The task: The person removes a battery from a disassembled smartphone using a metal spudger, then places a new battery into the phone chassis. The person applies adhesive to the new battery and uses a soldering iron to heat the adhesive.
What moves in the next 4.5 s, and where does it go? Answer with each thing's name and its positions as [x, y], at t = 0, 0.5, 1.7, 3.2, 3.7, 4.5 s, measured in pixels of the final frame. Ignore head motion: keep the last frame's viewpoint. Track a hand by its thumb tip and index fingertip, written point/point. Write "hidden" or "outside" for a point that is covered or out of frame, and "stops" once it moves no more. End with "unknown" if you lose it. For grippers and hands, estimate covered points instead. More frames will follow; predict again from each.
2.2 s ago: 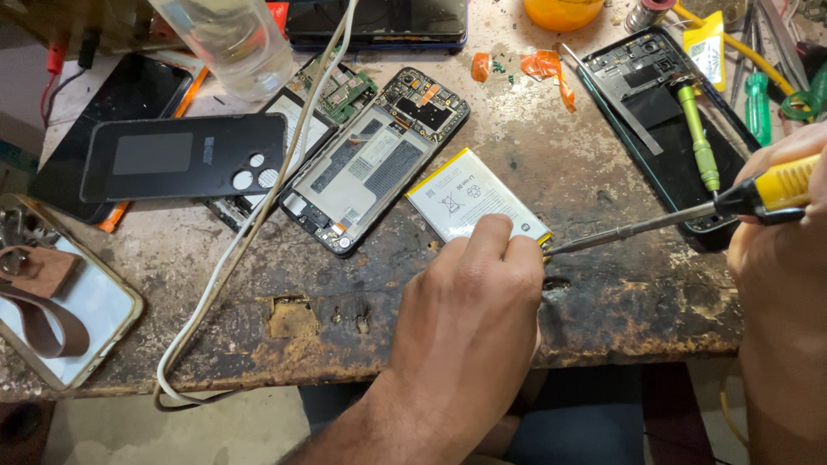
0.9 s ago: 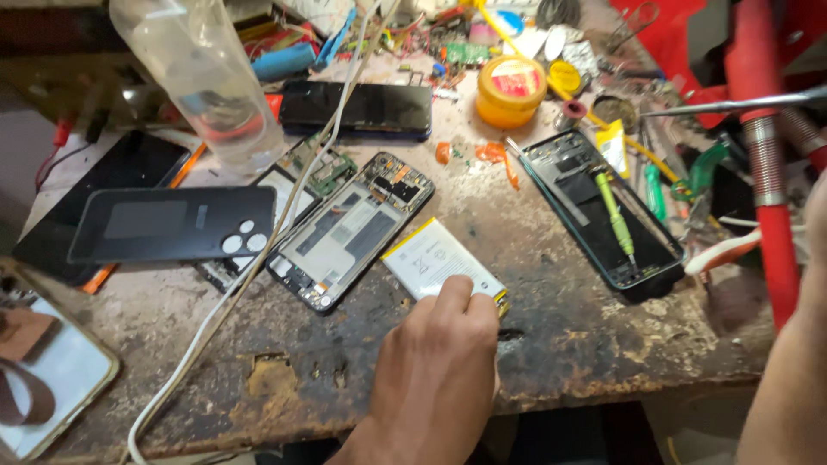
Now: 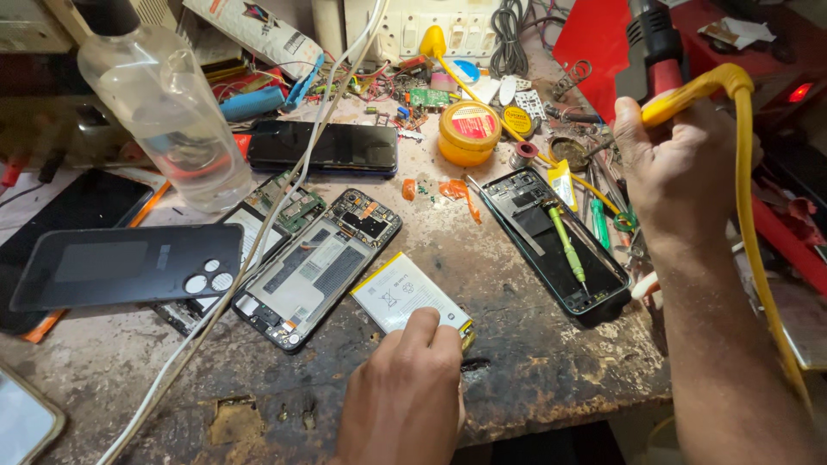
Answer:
yellow-handled soldering iron: [656, 111] [656, 112] [663, 128] [641, 240] [611, 257] [597, 257]
right hand: [623, 108]/[645, 117] [650, 116]/[660, 125] [702, 110]/[685, 130] [650, 214]/[634, 235] [631, 219]/[618, 241] [628, 219]/[614, 240]

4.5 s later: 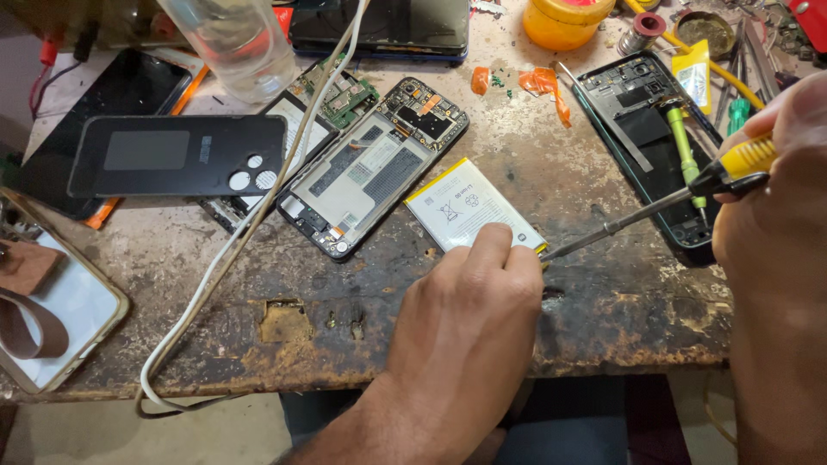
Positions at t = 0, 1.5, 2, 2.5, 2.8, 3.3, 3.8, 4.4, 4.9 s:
yellow-handled soldering iron: [706, 183] [702, 180] [708, 181] [702, 179] [709, 180] [701, 180] [703, 180] [714, 181] [729, 183]
right hand: [765, 134]/[734, 163] [769, 124]/[732, 154] [773, 123]/[733, 155] [778, 123]/[735, 156] [779, 123]/[737, 155] [780, 126]/[736, 158] [780, 125]/[736, 157] [792, 128]/[744, 161] [796, 128]/[743, 161]

